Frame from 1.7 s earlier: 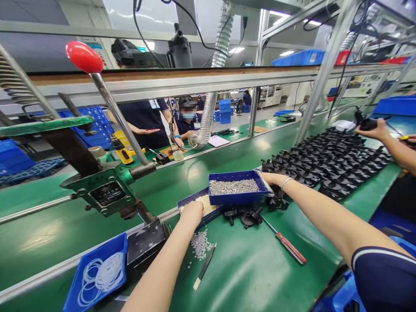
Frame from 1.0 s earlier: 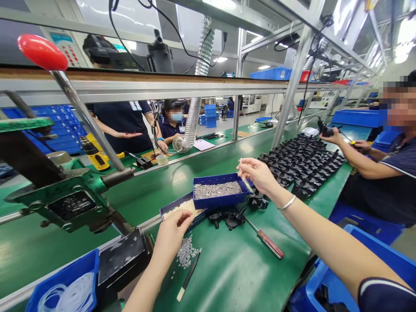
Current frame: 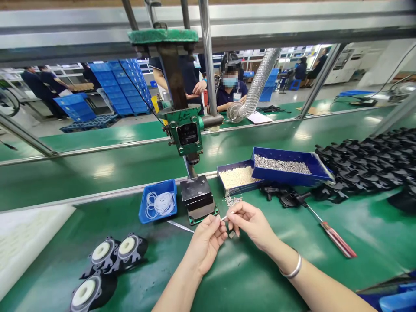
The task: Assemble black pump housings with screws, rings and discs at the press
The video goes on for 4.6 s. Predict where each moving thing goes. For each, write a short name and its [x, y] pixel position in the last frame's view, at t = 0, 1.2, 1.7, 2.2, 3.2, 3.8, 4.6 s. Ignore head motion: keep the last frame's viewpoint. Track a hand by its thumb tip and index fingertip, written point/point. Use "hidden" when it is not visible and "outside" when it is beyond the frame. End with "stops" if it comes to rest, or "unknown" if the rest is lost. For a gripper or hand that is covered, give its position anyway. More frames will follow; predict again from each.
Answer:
black pump cover with spout: hidden hidden [249, 205] [212, 215] [215, 224] [220, 216] [223, 250]
thin white shaft: [225, 218] [262, 196] [258, 211] [225, 229] [226, 226] [224, 225] [228, 265]
left hand: [222, 218]/[219, 223] [240, 233]/[232, 220] [234, 229]/[227, 207] [204, 214]/[205, 202] [203, 213]/[218, 211] [221, 222]/[219, 209] [206, 277]/[193, 223]
right hand: [228, 216]/[230, 218] [264, 201]/[262, 204] [262, 217]/[261, 217] [231, 231]/[228, 233] [227, 230]/[225, 233] [231, 233]/[227, 238] [225, 238]/[219, 245]

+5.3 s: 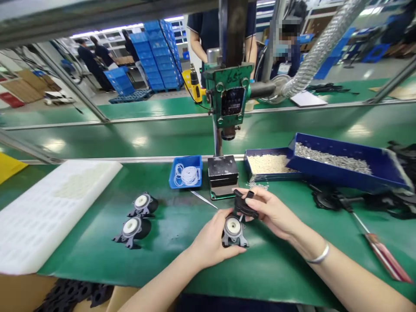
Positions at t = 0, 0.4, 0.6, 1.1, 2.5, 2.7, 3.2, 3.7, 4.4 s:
black pump cover with spout: [244, 206] [237, 211] [237, 220] [239, 223] [225, 153] [226, 154] [227, 200] [243, 231] [249, 231]
black pump housing with white rotor: [233, 231] [237, 232] [236, 234] [235, 236] [225, 166] [225, 166] [227, 213] [241, 244] [249, 244]
press lever with red knob: [273, 42] [273, 42] [273, 42] hidden [304, 109] [304, 112] [281, 37] stops
left hand: [244, 251]/[237, 212] [245, 249]/[227, 203] [247, 250]/[226, 202] [248, 251]/[238, 218] [237, 169]/[222, 152] [237, 170]/[223, 152] [236, 207]/[223, 185] [240, 242]/[243, 226] [244, 243]/[248, 222]
right hand: [246, 202]/[249, 204] [236, 210]/[240, 210] [236, 225]/[237, 220] [236, 227]/[247, 228] unknown

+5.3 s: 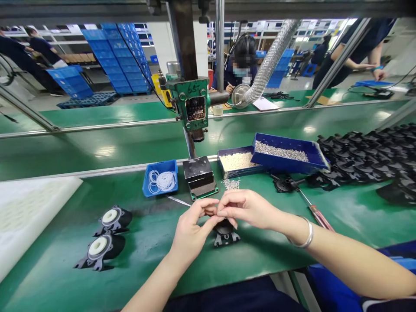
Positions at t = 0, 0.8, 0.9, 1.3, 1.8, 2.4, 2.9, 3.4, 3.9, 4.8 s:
small silver screw: [216, 211] [229, 219] [230, 219] [232, 219] [235, 221] [234, 220] [234, 220] [234, 220] [235, 220] hidden
small silver screw: [213, 211] hidden hidden hidden [214, 227] hidden hidden hidden hidden hidden
left hand: [220, 217]/[217, 203] [210, 229]/[214, 231] [210, 232]/[215, 232] [211, 234]/[216, 231] [212, 233]/[216, 225] [211, 234]/[216, 223] [211, 234]/[217, 227] [211, 234]/[216, 229] [212, 234]/[217, 225] [210, 233]/[218, 224]
right hand: [219, 213]/[219, 217] [239, 226]/[226, 222] [239, 225]/[226, 221] [240, 224]/[231, 221] [241, 224]/[237, 224] [242, 230]/[232, 217] [243, 231]/[234, 221] [247, 228]/[235, 222] [246, 227]/[233, 213] [273, 153]/[275, 154]

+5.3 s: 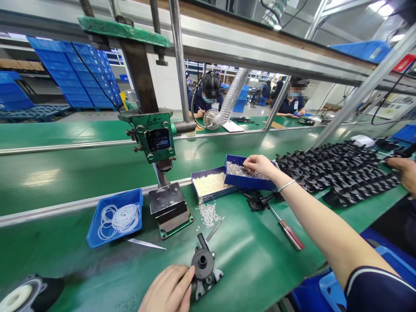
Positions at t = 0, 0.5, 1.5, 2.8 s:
left hand: [184, 282]/[194, 270] [183, 267]/[183, 249] [194, 247]/[196, 250] [211, 300]/[203, 250]
right hand: [243, 165]/[245, 168] [238, 173]/[238, 175] [244, 174]/[247, 174] [217, 287]/[213, 291]

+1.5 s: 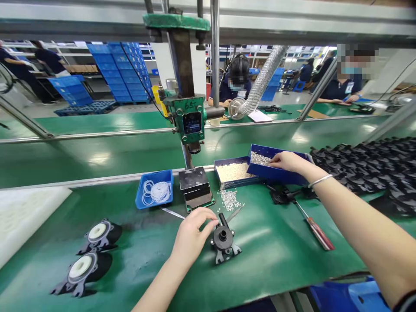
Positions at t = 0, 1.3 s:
left hand: [216, 220]/[217, 224] [228, 266]/[223, 226]
right hand: [269, 164]/[272, 165] [235, 256]/[231, 259]

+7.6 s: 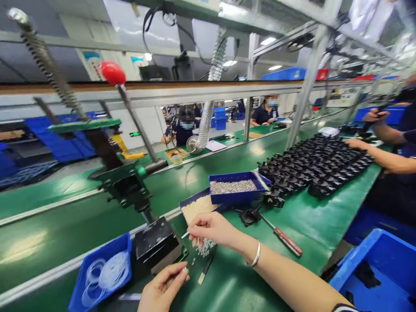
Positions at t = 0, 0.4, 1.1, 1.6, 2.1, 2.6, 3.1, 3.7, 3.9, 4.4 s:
thin white shaft: [186, 235] [184, 267] [187, 271] [186, 270] [183, 273] [186, 274] [186, 273] [218, 217] [255, 200] [244, 216]
black pump cover with spout: [250, 217] [250, 217] [250, 217] [250, 217] [250, 217] [250, 217] [250, 217] [250, 217] [250, 217] [241, 224]
left hand: [189, 271]/[188, 265] [182, 273]/[184, 270] [185, 276]/[184, 277] [182, 275]/[185, 272] [179, 277]/[182, 272] [179, 279]/[182, 271] [179, 283]/[184, 267] [186, 282]/[183, 267] [190, 286]/[188, 270] unknown
right hand: [189, 231]/[190, 234] [186, 264]/[189, 266] [189, 265]/[196, 274] [185, 272]/[189, 276] [185, 274]/[189, 283] [188, 278]/[192, 280] [183, 278]/[191, 280] [218, 221]/[220, 223] [251, 203]/[256, 206] [244, 225]/[246, 228]

